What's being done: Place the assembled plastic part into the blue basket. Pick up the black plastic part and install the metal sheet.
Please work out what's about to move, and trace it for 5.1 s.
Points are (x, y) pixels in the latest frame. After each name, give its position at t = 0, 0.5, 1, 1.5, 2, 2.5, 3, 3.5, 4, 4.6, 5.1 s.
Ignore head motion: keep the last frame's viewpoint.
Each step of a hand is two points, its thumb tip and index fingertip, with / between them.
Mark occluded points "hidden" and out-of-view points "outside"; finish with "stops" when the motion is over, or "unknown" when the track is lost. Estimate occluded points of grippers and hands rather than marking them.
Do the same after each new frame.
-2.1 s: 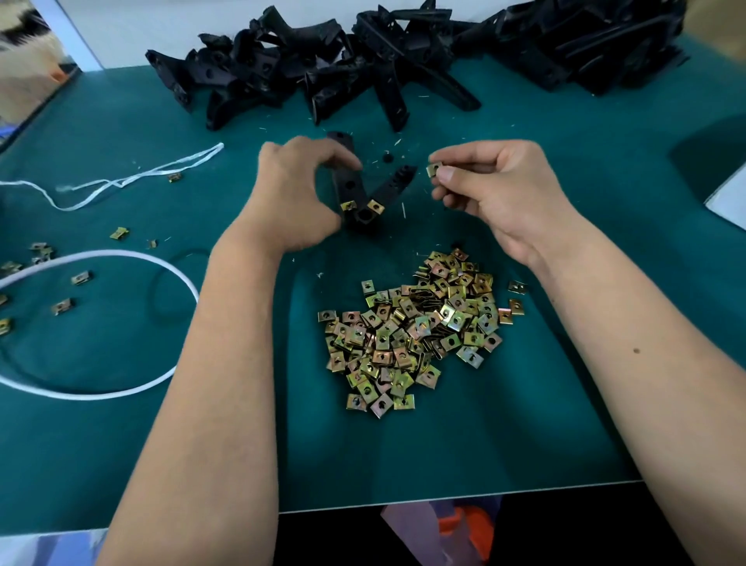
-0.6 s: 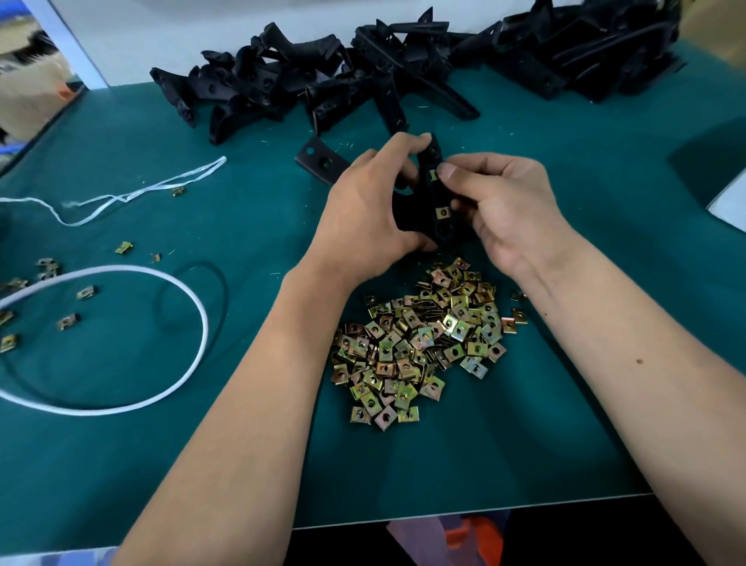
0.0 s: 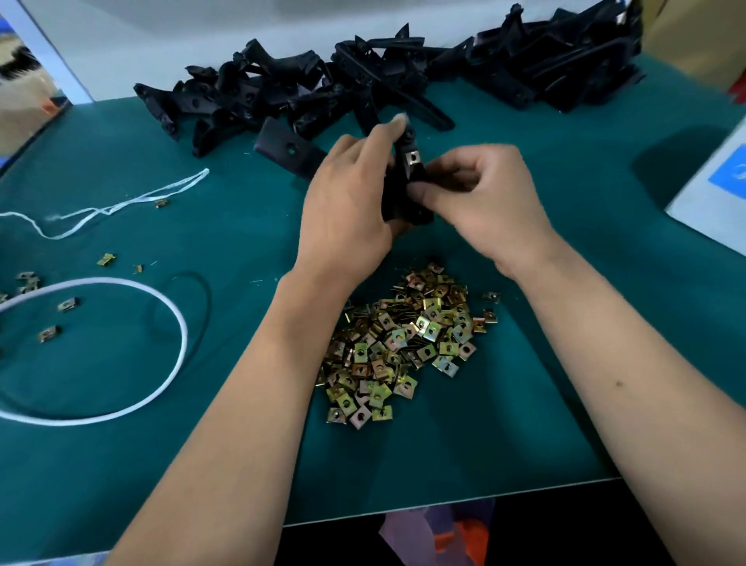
black plastic bracket: (400, 187) (516, 139) outside outside hidden hidden hidden hidden hidden hidden hidden
black plastic bracket: hidden hidden hidden hidden hidden hidden (314, 115) (348, 133) (322, 171) (369, 206) (370, 208)
brass metal clip: (413, 156) (529, 109) hidden hidden hidden hidden hidden hidden hidden hidden hidden
brass metal clip: (337, 238) (337, 238) (337, 238) (337, 238) (337, 238) (337, 238) (337, 238) (337, 238) hidden hidden (405, 200)
left hand: (412, 220)/(391, 119) (488, 168)/(502, 72) unknown
right hand: (411, 184)/(417, 173) (516, 156)/(509, 134) outside outside outside (391, 182)/(386, 149) (338, 145)/(341, 103) (358, 144)/(358, 113) (364, 253)/(359, 246) (399, 193)/(403, 188) (399, 199)/(405, 195)

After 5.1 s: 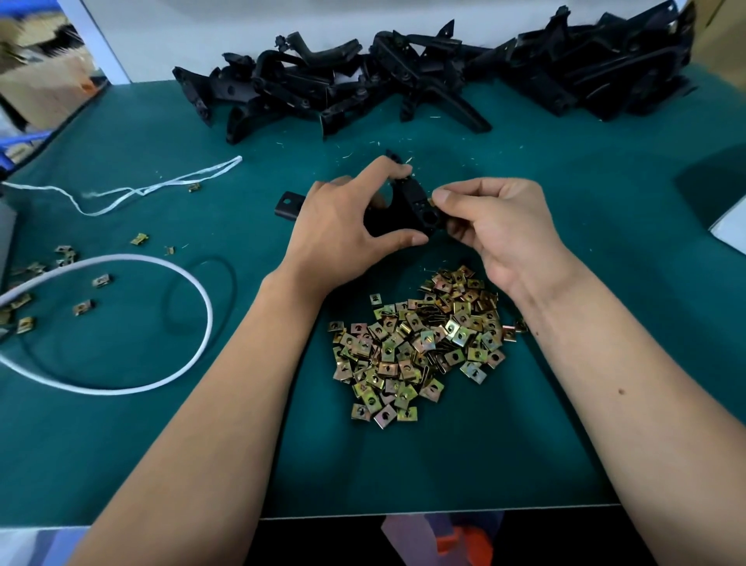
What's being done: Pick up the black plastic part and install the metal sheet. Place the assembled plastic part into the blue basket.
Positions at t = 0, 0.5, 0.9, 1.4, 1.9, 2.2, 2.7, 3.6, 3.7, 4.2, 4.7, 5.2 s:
black plastic bracket: (402, 208) (398, 211) (395, 213) (391, 207) (388, 201) (385, 199) (347, 188) (420, 202) (419, 201) (421, 201) (425, 202) (414, 199)
brass metal clip: (432, 201) (429, 208) (424, 209) (417, 201) (410, 201) (409, 200) (370, 180) (443, 226) (443, 225) (447, 223) (443, 214) (439, 205)
brass metal clip: (375, 299) (375, 299) (375, 299) (375, 299) (375, 299) (375, 299) (395, 260) (431, 190) (433, 188) (432, 188) (429, 196) (409, 187)
left hand: (428, 234)/(404, 173) (428, 244)/(404, 185) (426, 248)/(398, 191) (427, 238)/(400, 177) (428, 218)/(368, 149) (428, 214)/(364, 150) (374, 185)/(298, 139) (431, 227)/(398, 147) (433, 228)/(400, 146) (438, 226)/(402, 140) (441, 231)/(410, 139) (430, 207)/(394, 170)
right hand: (431, 200)/(438, 196) (431, 209)/(437, 192) (425, 209)/(431, 195) (423, 193)/(418, 193) (413, 192)/(406, 196) (415, 190)/(406, 200) (366, 308)/(368, 297) (435, 179)/(430, 196) (437, 178)/(432, 196) (441, 168)/(425, 191) (437, 179)/(429, 205) (446, 191)/(427, 194)

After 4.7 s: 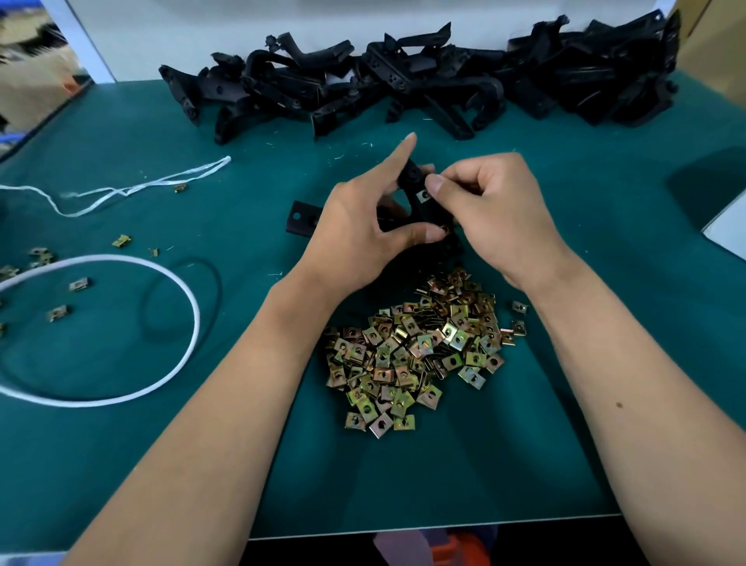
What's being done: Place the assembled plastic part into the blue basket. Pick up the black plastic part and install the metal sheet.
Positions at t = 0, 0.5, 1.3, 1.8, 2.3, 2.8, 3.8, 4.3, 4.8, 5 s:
black plastic bracket: (420, 203) (408, 200) outside outside hidden hidden hidden hidden hidden hidden
black plastic bracket: hidden hidden hidden hidden hidden hidden (391, 134) (353, 170) (382, 207) (390, 209)
brass metal clip: (423, 196) (403, 187) hidden hidden hidden hidden hidden hidden hidden hidden
brass metal clip: hidden hidden hidden hidden hidden hidden hidden (422, 287) (424, 236) (425, 216)
brass metal clip: hidden hidden hidden hidden hidden hidden hidden hidden (432, 241) (419, 252)
left hand: (436, 232)/(404, 139) (424, 208)/(387, 170) outside outside outside (630, 118)/(638, 137) (383, 100)/(380, 110) (375, 159)/(311, 203) (409, 212)/(382, 179) (417, 209)/(390, 183)
right hand: (431, 179)/(423, 205) (441, 192)/(422, 194) outside outside outside (611, 154)/(621, 182) (398, 184)/(414, 170) (426, 288)/(430, 276) (427, 224)/(423, 229) (427, 218)/(425, 219)

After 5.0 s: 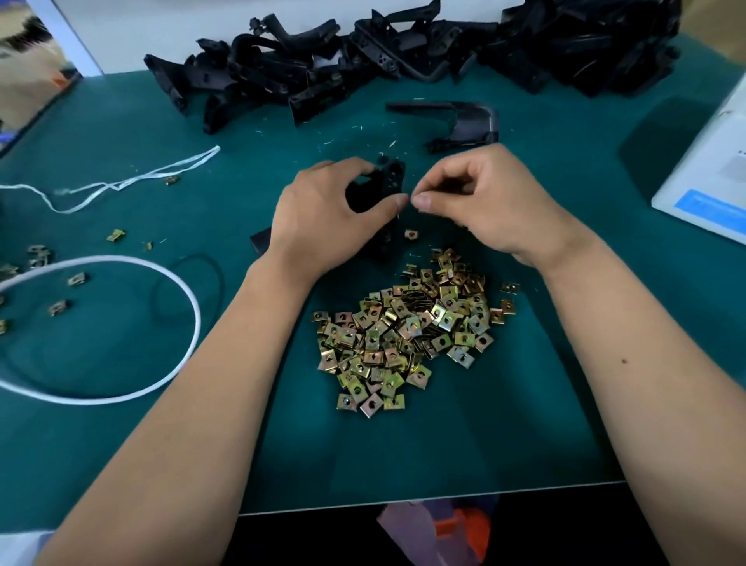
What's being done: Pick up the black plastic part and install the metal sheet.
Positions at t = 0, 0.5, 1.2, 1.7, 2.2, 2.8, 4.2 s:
black plastic bracket: (373, 193) (364, 185) (363, 189) (269, 210) (269, 210) (269, 210) (357, 194)
brass metal clip: (413, 198) (421, 196) (414, 192) (403, 186) (406, 178) (401, 180) (428, 163)
left hand: (403, 192)/(377, 166) (398, 178)/(371, 160) (394, 187)/(375, 153) (392, 189)/(384, 188) (393, 179)/(383, 172) (388, 179)/(378, 182) (381, 191)/(374, 183)
right hand: (415, 200)/(413, 202) (416, 182)/(421, 194) (414, 179)/(413, 188) (422, 183)/(416, 182) (417, 174)/(415, 182) (397, 194)/(398, 176) (440, 169)/(428, 162)

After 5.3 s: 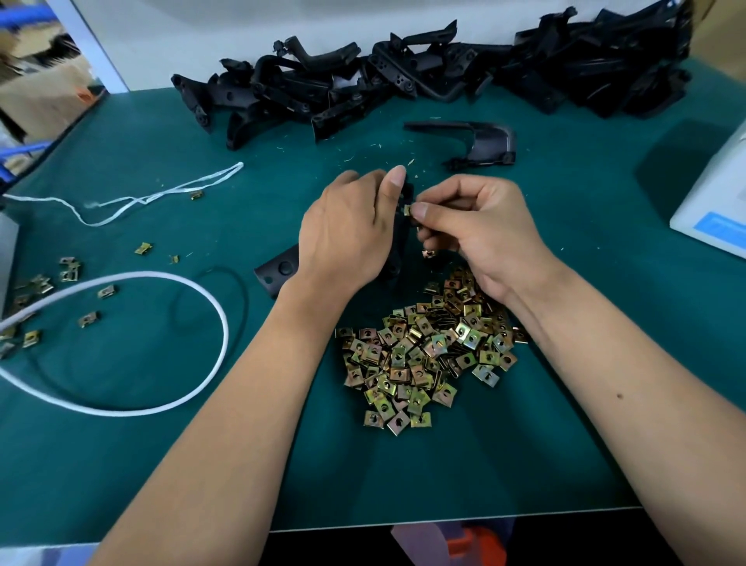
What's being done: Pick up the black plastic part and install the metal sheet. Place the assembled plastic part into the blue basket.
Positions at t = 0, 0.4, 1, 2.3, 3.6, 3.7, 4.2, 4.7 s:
black plastic bracket: (396, 233) (406, 239) (387, 233) (381, 218) (474, 143) (619, 131) outside outside
brass metal clip: (408, 210) (407, 215) (392, 205) (385, 191) (463, 112) (583, 104) hidden hidden
brass metal clip: (429, 253) (429, 253) (418, 228) (395, 231) hidden hidden hidden hidden
left hand: (393, 166)/(377, 215) (398, 161)/(374, 214) (373, 160)/(355, 214) (355, 143)/(347, 200) (443, 33)/(394, 82) (583, 4)/(502, 49) outside outside
right hand: (412, 214)/(418, 207) (413, 216)/(429, 194) (420, 243)/(421, 237) (400, 233)/(407, 211) (439, 181)/(457, 196) (537, 171)/(579, 205) outside outside

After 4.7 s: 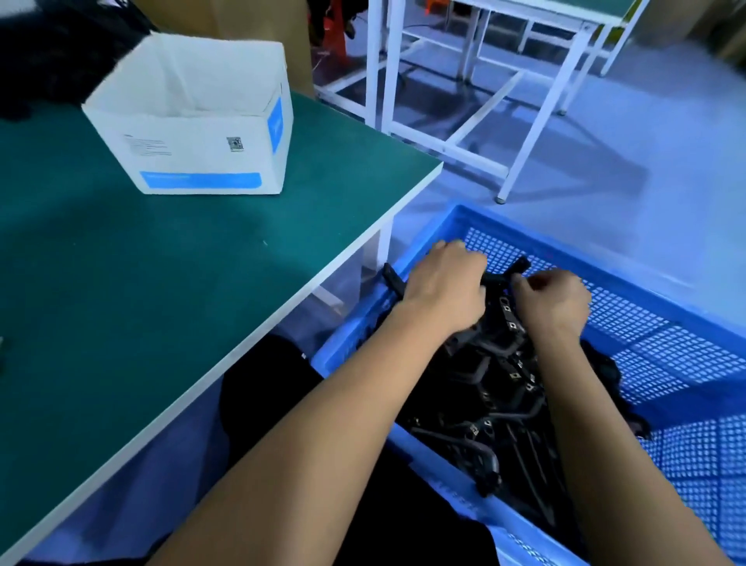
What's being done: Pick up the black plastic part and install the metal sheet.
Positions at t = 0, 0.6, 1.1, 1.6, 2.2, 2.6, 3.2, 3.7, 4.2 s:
left hand: (480, 281)/(474, 268) outside outside outside outside outside outside outside outside
right hand: (514, 275)/(521, 291) outside outside outside outside outside outside outside outside

